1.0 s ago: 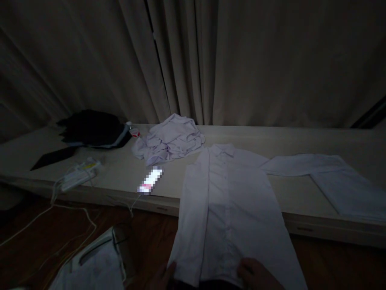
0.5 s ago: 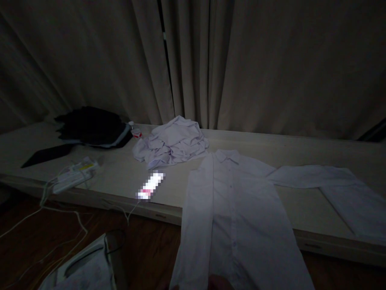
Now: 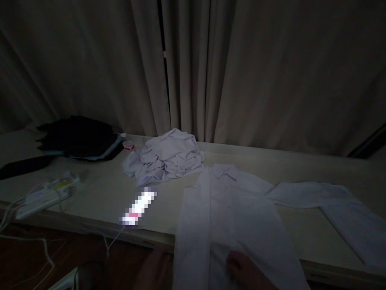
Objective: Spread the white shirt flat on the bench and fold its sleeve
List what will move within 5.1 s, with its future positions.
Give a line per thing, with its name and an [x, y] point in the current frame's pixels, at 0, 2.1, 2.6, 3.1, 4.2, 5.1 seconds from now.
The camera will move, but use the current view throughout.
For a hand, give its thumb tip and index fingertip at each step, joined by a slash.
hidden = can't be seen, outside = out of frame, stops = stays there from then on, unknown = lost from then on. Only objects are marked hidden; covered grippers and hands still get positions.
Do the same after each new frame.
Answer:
white button-up shirt: [232, 227] hidden [237, 254] [238, 253] [239, 251] [239, 254]

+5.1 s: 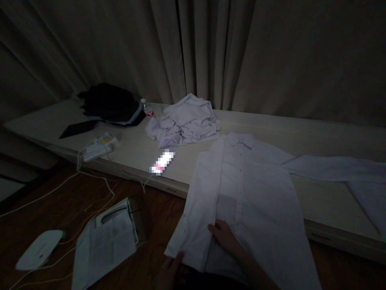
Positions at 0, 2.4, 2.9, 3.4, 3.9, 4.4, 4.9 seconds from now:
white button-up shirt: [242, 205] [234, 198] [235, 188] [237, 169] [244, 158] [244, 155] [241, 159]
right hand: [209, 224]/[208, 227] [306, 267]/[299, 263] [302, 254]/[293, 252] unknown

